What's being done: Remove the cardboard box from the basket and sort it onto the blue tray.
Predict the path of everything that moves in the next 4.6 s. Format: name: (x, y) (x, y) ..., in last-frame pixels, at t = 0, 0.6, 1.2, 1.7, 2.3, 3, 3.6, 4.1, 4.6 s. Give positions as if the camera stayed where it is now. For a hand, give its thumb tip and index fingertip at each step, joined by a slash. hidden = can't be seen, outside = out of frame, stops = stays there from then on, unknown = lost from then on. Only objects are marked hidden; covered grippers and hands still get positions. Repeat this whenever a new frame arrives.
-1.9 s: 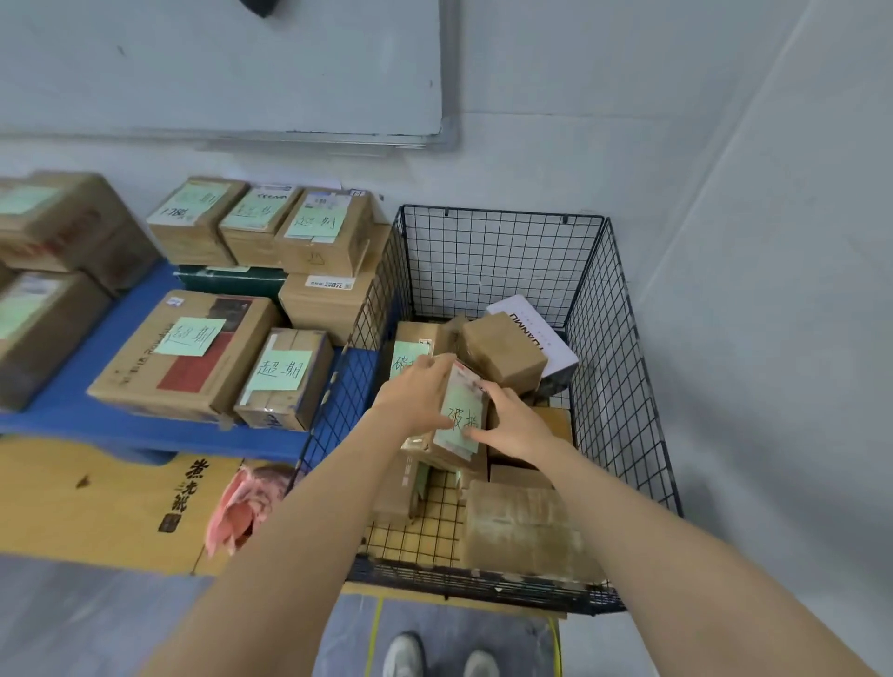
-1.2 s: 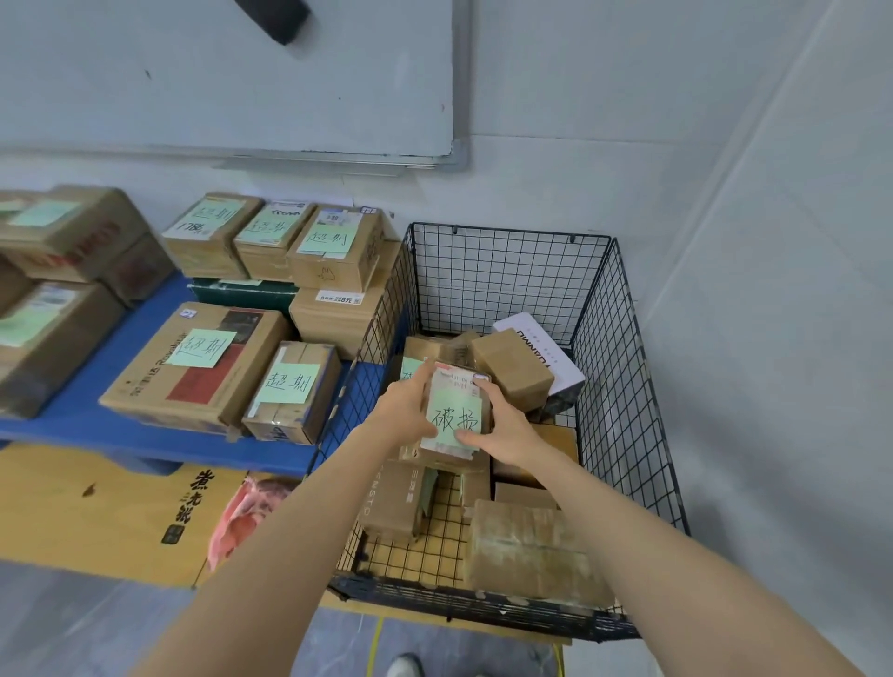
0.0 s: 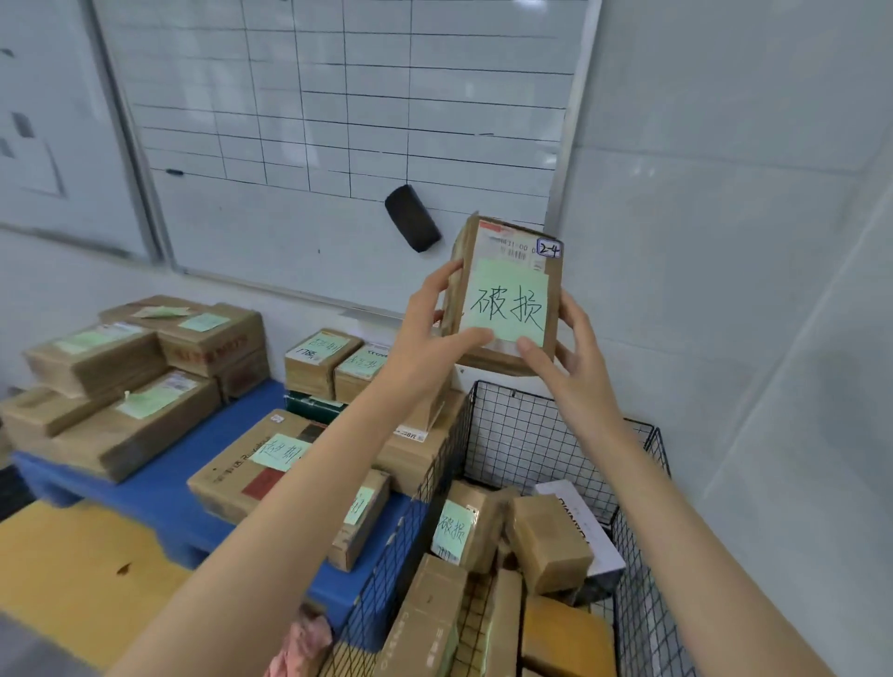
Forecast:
cardboard box with green note, marked 2-4: (505, 296) (296, 313) outside outside (5, 297) (120, 365) (106, 361) stops
left hand: (487, 327)/(462, 258) (284, 367)/(232, 294) outside outside outside (42, 341)/(67, 315) (51, 351)/(83, 327) (88, 360)/(115, 332) (145, 396)/(202, 359)
right hand: (517, 338)/(552, 287) (322, 361)/(374, 286) outside outside (29, 319)/(68, 283) (133, 378)/(168, 363) (123, 379)/(153, 357) (124, 368)/(161, 350) (174, 401)/(225, 369)

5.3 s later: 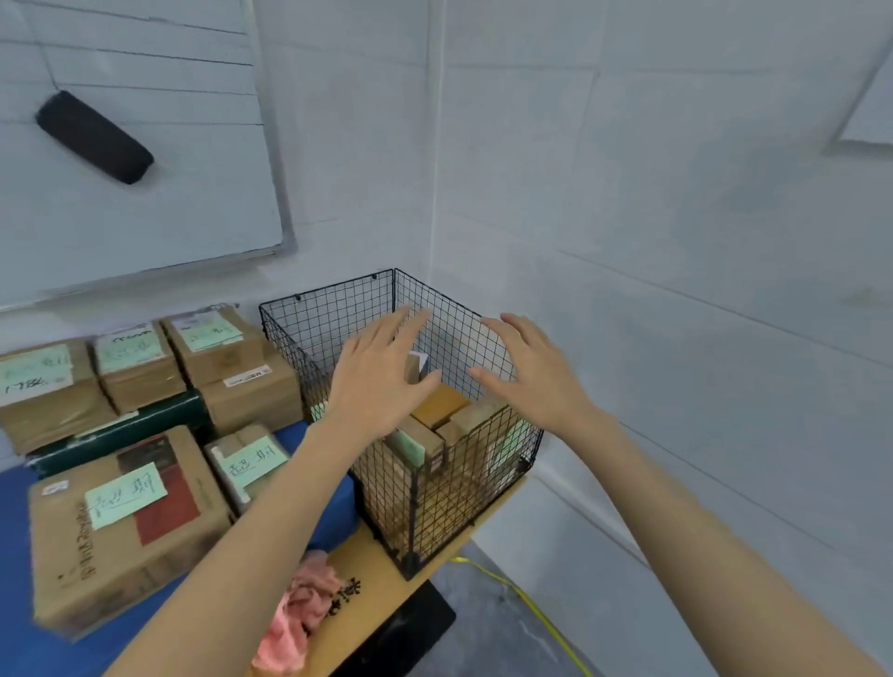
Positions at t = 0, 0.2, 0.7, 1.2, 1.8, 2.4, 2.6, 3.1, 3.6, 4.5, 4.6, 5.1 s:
tape-wrapped cardboard box with green note: (481, 430) (481, 430) (481, 430) (484, 424) (483, 427) (435, 319) (426, 280) (411, 223) (403, 187) (368, 175) (345, 186) (112, 333)
left hand: (440, 365)/(426, 305) (453, 339)/(440, 288) (462, 379)/(443, 345) (482, 424)/(460, 392) (484, 435)/(463, 400) (429, 329)/(407, 302) (424, 296)/(399, 267) (405, 248)/(376, 222) (395, 215)/(365, 198) (367, 220)/(333, 187) (349, 231)/(309, 192) (174, 405)/(40, 388)
right hand: (473, 363)/(485, 315) (488, 338)/(496, 296) (489, 372)/(469, 341) (513, 417)/(466, 391) (511, 418)/(458, 396) (461, 316)/(433, 277) (447, 270)/(430, 232) (426, 209)/(426, 171) (417, 205)/(432, 160) (378, 216)/(383, 144) (360, 227)/(358, 151) (175, 387)/(101, 264)

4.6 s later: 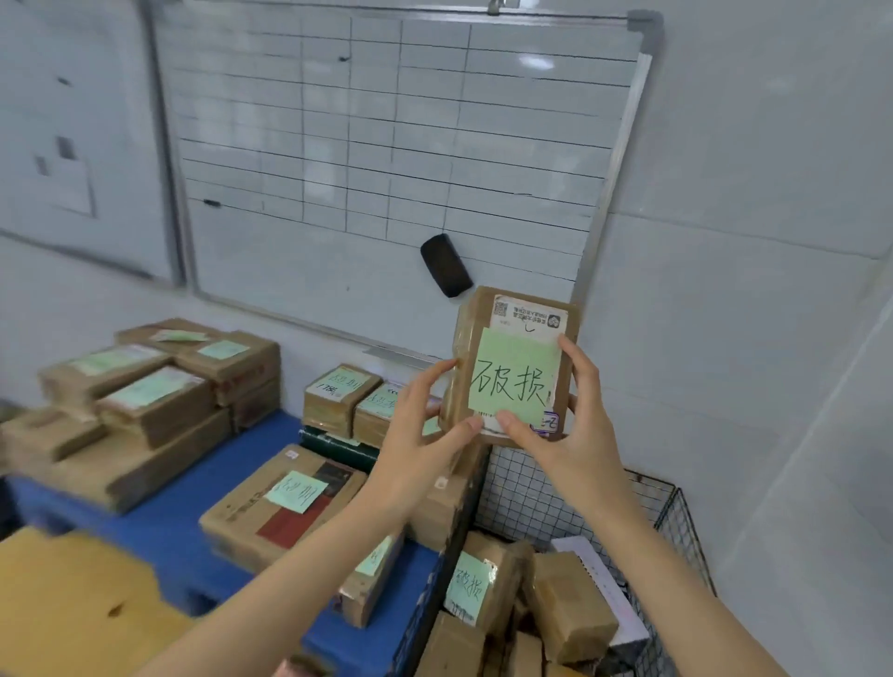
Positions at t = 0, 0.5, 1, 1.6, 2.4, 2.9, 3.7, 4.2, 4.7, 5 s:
tape-wrapped cardboard box with green note: (512, 367) (159, 394) outside outside (56, 298) (138, 304) (165, 315) (153, 305) (153, 305) hidden
left hand: (479, 415)/(459, 357) (130, 466)/(92, 402) outside outside (28, 306)/(32, 295) (118, 300)/(125, 298) (147, 307)/(157, 310) (144, 313)/(160, 297) (172, 367)/(223, 349) (210, 486)/(281, 439)
right hand: (499, 418)/(556, 337) (164, 453)/(216, 346) outside outside (82, 322)/(116, 300) (153, 349)/(186, 329) (155, 353)/(188, 336) (166, 348)/(200, 332) (186, 397)/(245, 374) (225, 571)/(305, 536)

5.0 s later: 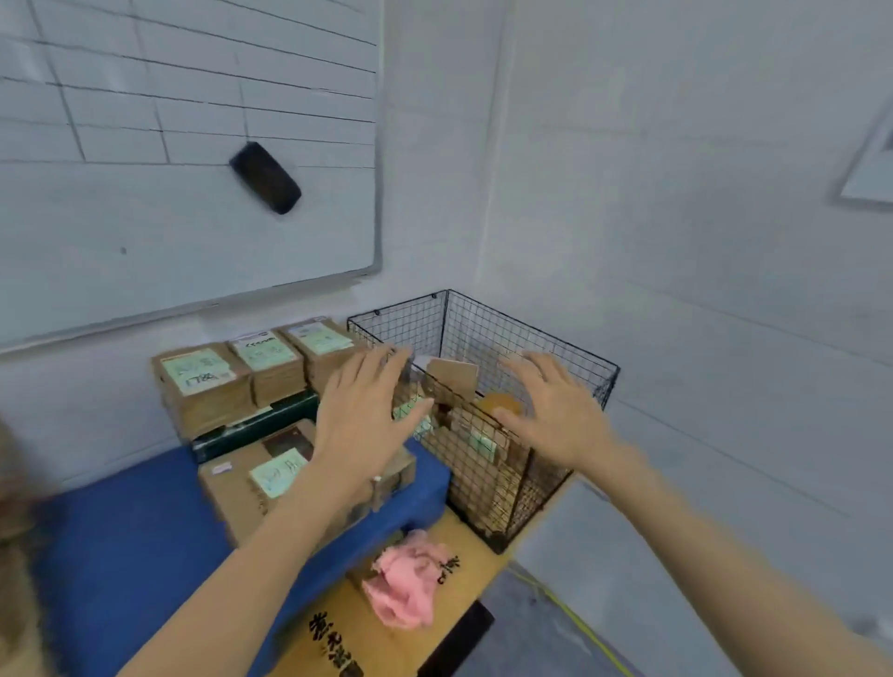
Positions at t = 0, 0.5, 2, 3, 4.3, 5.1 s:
small cardboard box with green note and blue-marked label: (449, 378) (449, 378) (441, 390) (441, 353) (447, 214) (462, 218)
left hand: (429, 396)/(404, 351) (547, 350)/(516, 316) (482, 381)/(452, 371) (479, 346)/(446, 330) (500, 225)/(461, 185) (502, 230)/(479, 194)
right hand: (495, 405)/(505, 356) (600, 383)/(605, 347) (481, 382)/(467, 358) (479, 345)/(470, 324) (498, 239)/(505, 183) (512, 234)/(520, 181)

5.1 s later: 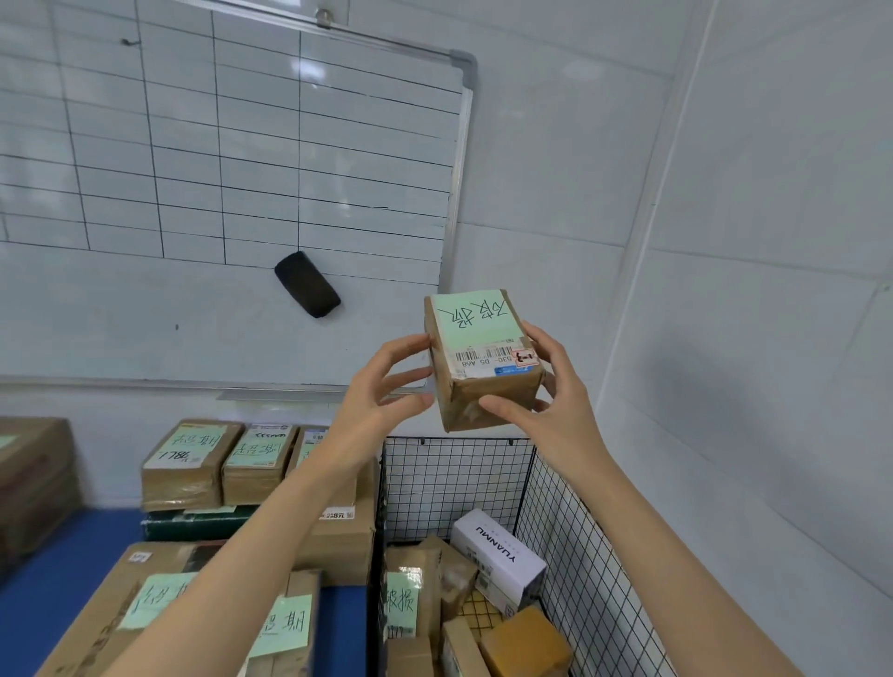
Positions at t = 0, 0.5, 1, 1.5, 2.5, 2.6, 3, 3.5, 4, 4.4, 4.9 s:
small cardboard box with green note and blue-marked label: (483, 357) (533, 384) (543, 380) (535, 382) (146, 536) outside hidden hidden outside outside outside
left hand: (439, 392)/(430, 333) (499, 419)/(463, 327) (491, 407)/(449, 353) (467, 422)/(426, 345) outside outside unknown
right hand: (481, 401)/(519, 325) (546, 426)/(561, 342) (579, 407)/(605, 353) (560, 425)/(569, 324) (238, 500)/(258, 381) (120, 546)/(182, 363) outside unknown

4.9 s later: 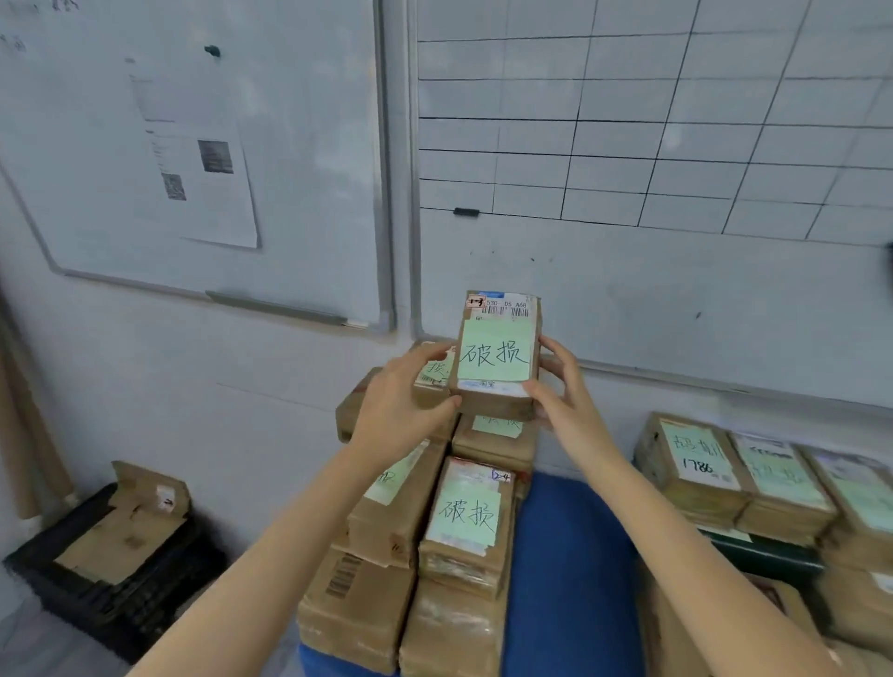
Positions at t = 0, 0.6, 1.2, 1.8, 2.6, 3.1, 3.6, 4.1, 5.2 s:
small cardboard box with green note and blue-marked label: (497, 353) (488, 388) (482, 381) (500, 383) hidden hidden hidden hidden hidden
left hand: (457, 396)/(452, 344) (435, 378)/(431, 342) (425, 375)/(427, 340) (512, 383)/(518, 346) outside unknown
right hand: (521, 375)/(536, 333) (519, 393)/(531, 377) (488, 411)/(510, 371) (571, 410)/(593, 374) unknown

